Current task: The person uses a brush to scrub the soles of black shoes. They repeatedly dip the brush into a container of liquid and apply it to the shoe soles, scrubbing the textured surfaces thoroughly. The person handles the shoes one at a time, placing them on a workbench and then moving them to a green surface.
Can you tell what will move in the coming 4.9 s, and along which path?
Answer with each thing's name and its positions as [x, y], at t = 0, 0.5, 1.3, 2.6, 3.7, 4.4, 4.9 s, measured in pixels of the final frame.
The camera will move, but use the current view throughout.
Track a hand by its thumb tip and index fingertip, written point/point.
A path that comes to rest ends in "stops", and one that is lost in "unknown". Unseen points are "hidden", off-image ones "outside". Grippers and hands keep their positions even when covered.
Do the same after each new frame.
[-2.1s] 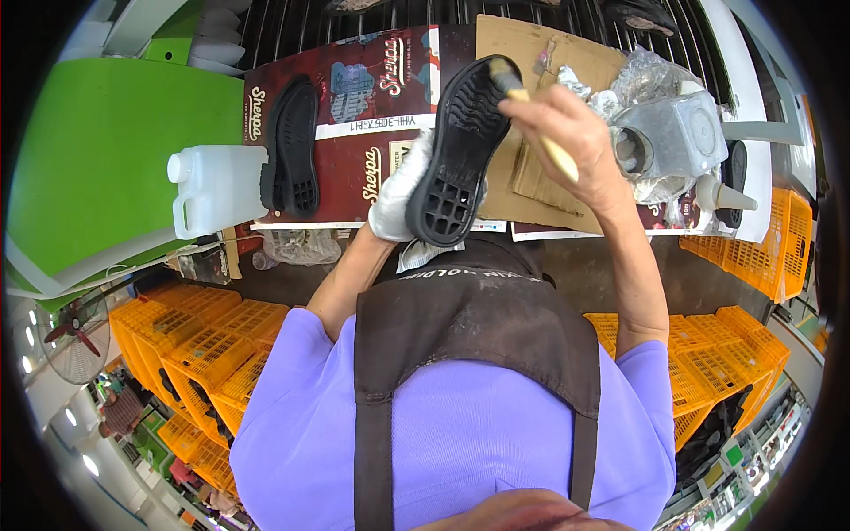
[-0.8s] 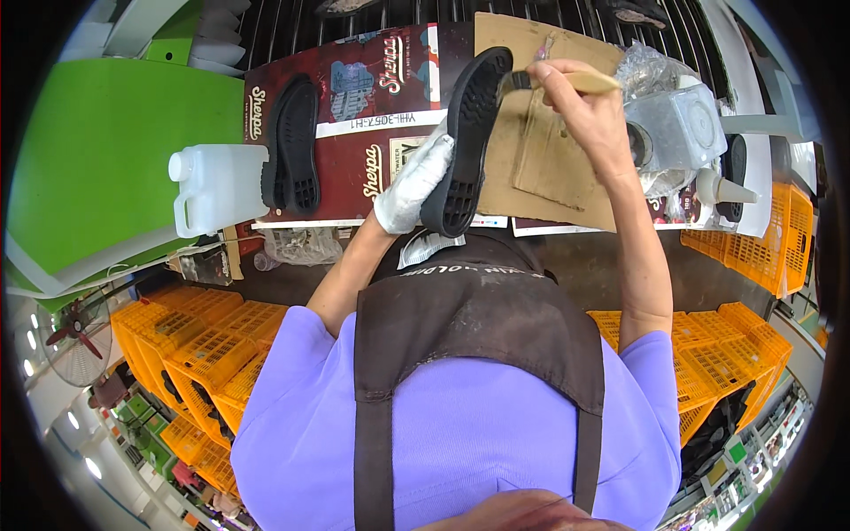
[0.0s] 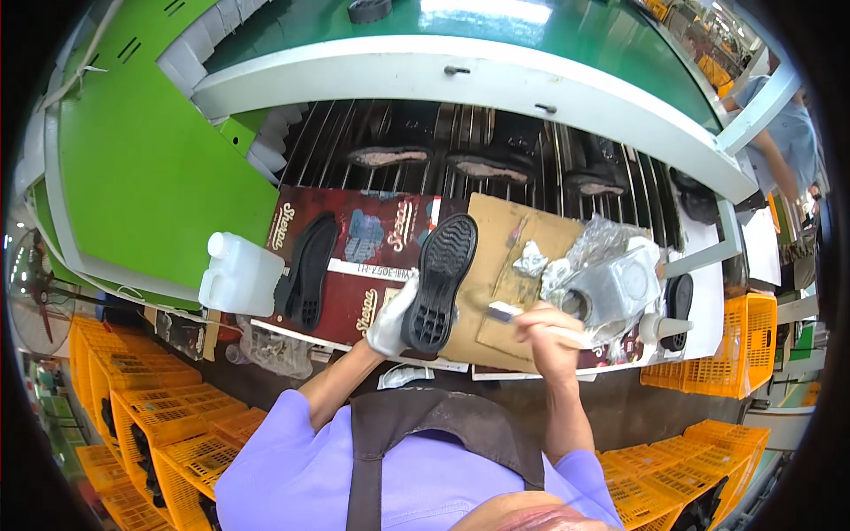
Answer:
wooden-handled brush: [534, 325] [567, 305] [544, 320] [608, 322] [618, 329] [543, 320] [512, 321]
black rubber shoe sole: [440, 281] outside hidden hidden hidden hidden hidden
black rubber shoe sole: [312, 269] [312, 261] [311, 248] [318, 255] [453, 250] [458, 279] [454, 282]
left hand: [409, 277]/[447, 280] outside [321, 262]/[290, 243] [309, 271]/[324, 267] [477, 279]/[472, 229] [510, 306]/[507, 250] [497, 302]/[489, 258]
right hand: [525, 328]/[519, 317] [580, 309]/[570, 299] [548, 320]/[541, 310] [598, 308]/[596, 318] [618, 331]/[615, 325] [524, 332]/[546, 309] [498, 330]/[512, 309]

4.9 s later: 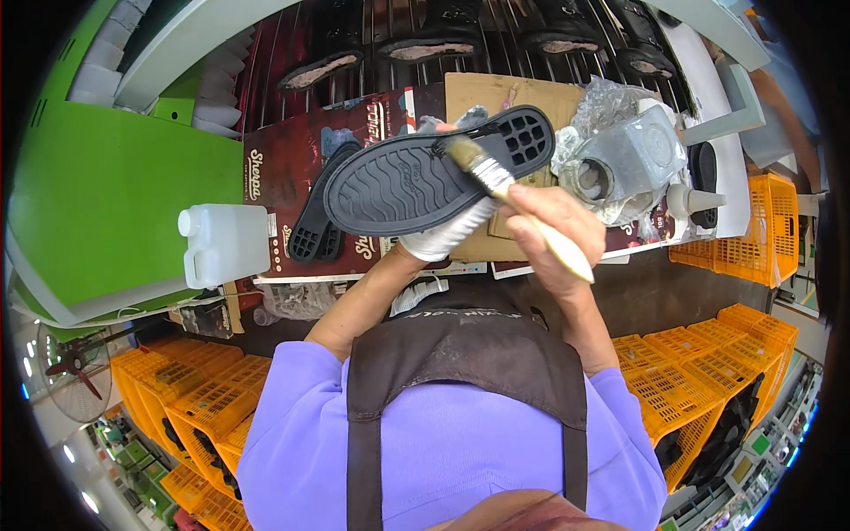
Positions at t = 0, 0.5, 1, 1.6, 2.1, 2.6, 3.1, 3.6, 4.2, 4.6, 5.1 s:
wooden-handled brush: [518, 206] [550, 194] [492, 219] [479, 225] [508, 205] [531, 155] [521, 178] [499, 214] [488, 233] [481, 244] [478, 240]
black rubber shoe sole: [438, 174] [442, 174] [459, 175] [486, 181] [490, 208] [488, 206] [473, 188] [450, 165] [458, 183] [467, 217] [471, 249]
left hand: [496, 186]/[475, 136] [512, 186]/[486, 127] [483, 177]/[473, 136] [508, 235]/[510, 213] [508, 271]/[526, 239] [478, 251]/[495, 217] [438, 178]/[481, 181] [407, 152]/[457, 150] [422, 155]/[462, 154] [455, 191]/[485, 193] [458, 225]/[478, 231]
right hand: [503, 221]/[514, 191] [530, 200]/[550, 175] [473, 230]/[488, 196] [460, 241]/[467, 205] [494, 219]/[493, 196] [520, 165]/[517, 145] [509, 183]/[503, 163] [489, 223]/[483, 200] [487, 249]/[475, 226] [488, 260]/[468, 238] [496, 259]/[472, 250]

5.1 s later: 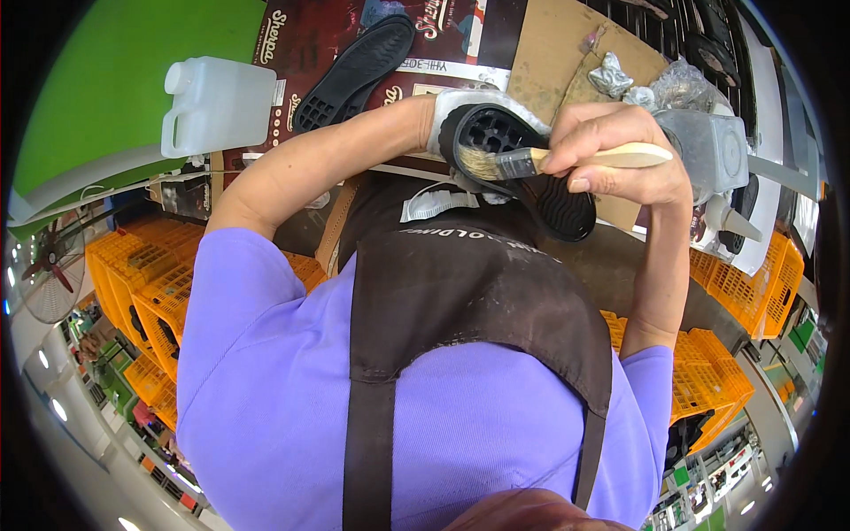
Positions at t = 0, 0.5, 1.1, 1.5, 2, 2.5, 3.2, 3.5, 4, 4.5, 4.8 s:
wooden-handled brush: [560, 161] [634, 158] [622, 148] [540, 144] [636, 136] [579, 147] [578, 118] [593, 92] [601, 95] [587, 134] [593, 101]
black rubber shoe sole: [521, 169] [526, 121] [493, 80] [516, 95] [501, 89] [524, 96] [538, 125] [549, 143] [531, 122] [510, 86] [516, 96]
left hand: [515, 137]/[534, 152] [524, 73]/[543, 116] [572, 131]/[561, 60] [557, 148]/[552, 83] [562, 133]/[560, 85] [574, 139]/[563, 74] [566, 183]/[591, 150] [548, 208]/[575, 174] [514, 178]/[542, 140] [467, 70]/[521, 85] [470, 75]/[533, 106]
right hand: [576, 191]/[550, 169] [643, 182]/[624, 161] [612, 149]/[627, 123] [516, 146]/[520, 116] [635, 133]/[632, 116] [560, 134]/[575, 122] [566, 127]/[559, 100] [591, 104]/[575, 92] [594, 94]/[578, 87] [583, 136]/[564, 126] [595, 99]/[576, 88]

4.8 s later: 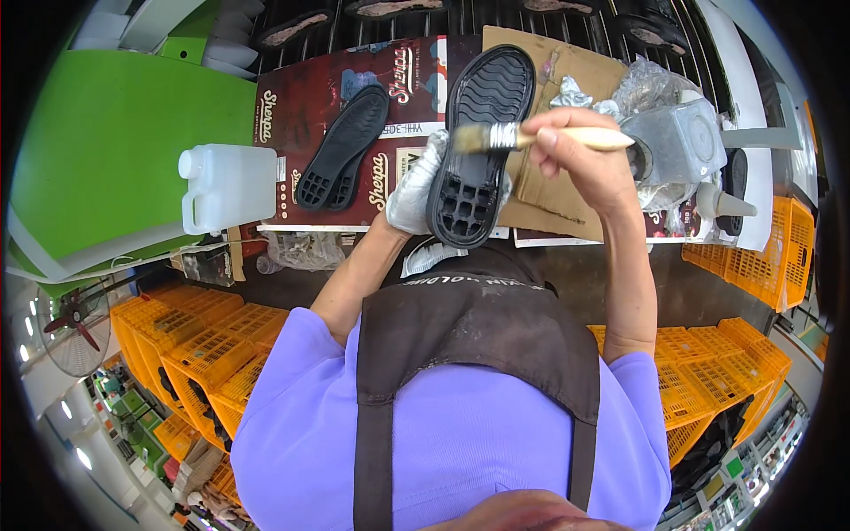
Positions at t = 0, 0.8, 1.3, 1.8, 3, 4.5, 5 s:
wooden-handled brush: [542, 137] [553, 120] [556, 128] [533, 132] [492, 215] [590, 128] [642, 164]
black rubber shoe sole: [479, 146] [480, 145] [479, 138] [482, 133] [460, 136] [472, 132] hidden
left hand: [436, 137]/[497, 152] [441, 132]/[491, 145] [443, 137]/[480, 138] [453, 145]/[480, 139] [408, 112]/[467, 107] [425, 126]/[480, 129] unknown
right hand: [542, 135]/[526, 127] [545, 129]/[532, 111] [535, 134]/[527, 120] [519, 122]/[511, 135] [497, 238]/[468, 221] [581, 116]/[568, 109] [648, 157]/[631, 146]

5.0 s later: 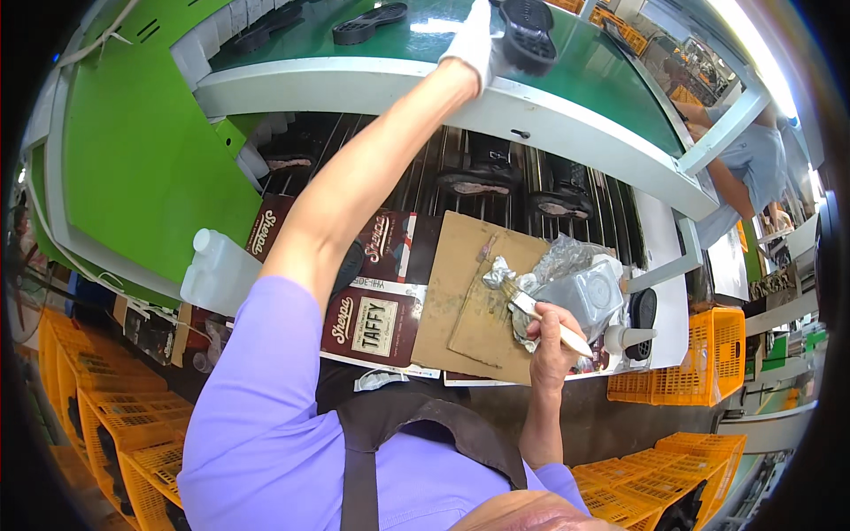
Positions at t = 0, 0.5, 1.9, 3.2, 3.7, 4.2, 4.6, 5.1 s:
wooden-handled brush: [545, 319] [526, 336] [567, 351] [528, 326] [487, 325] [523, 318] [485, 326] [462, 327]
black rubber shoe sole: [349, 263] [349, 263] [412, 264] [449, 280] [453, 289] [447, 290] [452, 293] [458, 301]
left hand: [482, 4]/[503, 22] [406, 290]/[405, 268] [376, 252]/[422, 262] [490, 310]/[487, 262] [482, 311]/[474, 266] [492, 318]/[490, 275] [482, 324]/[480, 280] [481, 332]/[482, 301]
right hand: [548, 313]/[538, 308] [522, 335]/[522, 328] [563, 341]/[561, 342] [521, 335]/[532, 317] [476, 330]/[484, 312] [513, 317]/[526, 307] [468, 327]/[486, 312] [443, 328]/[458, 313]

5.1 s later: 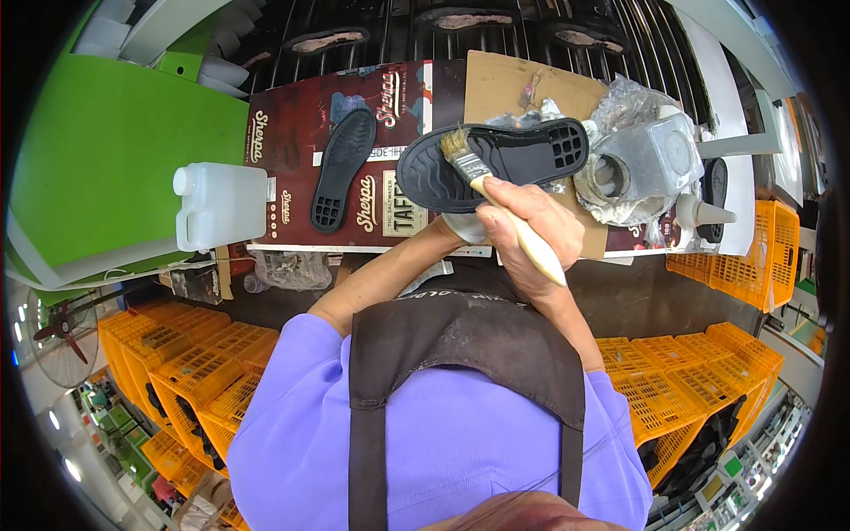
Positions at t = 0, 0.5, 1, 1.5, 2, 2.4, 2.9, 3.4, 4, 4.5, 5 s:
wooden-handled brush: [502, 204] [495, 205] [529, 181] [540, 149] [531, 148] [518, 172] [501, 195] [499, 205] [488, 211] [490, 214] [586, 138]
black rubber shoe sole: [491, 162] [507, 173] [516, 206] [504, 208] [482, 176] [472, 165] [458, 148] [468, 162] [470, 209] [479, 236] [432, 139]
left hand: [531, 199]/[524, 156] [534, 228]/[534, 208] [526, 268]/[547, 233] [497, 269]/[521, 238] [442, 173]/[485, 177] [421, 156]/[473, 163] [416, 138]/[455, 129] [429, 138]/[469, 133] [456, 191]/[484, 190] [463, 225]/[487, 221] [428, 137]/[462, 138]
right hand: [474, 210]/[493, 184] [472, 212]/[482, 188] [512, 194]/[509, 175] [530, 157]/[522, 143] [523, 148]/[513, 137] [507, 175]/[499, 161] [492, 196]/[485, 181] [492, 204]/[480, 192] [494, 222]/[478, 212] [510, 231]/[491, 221] [626, 155]/[594, 136]

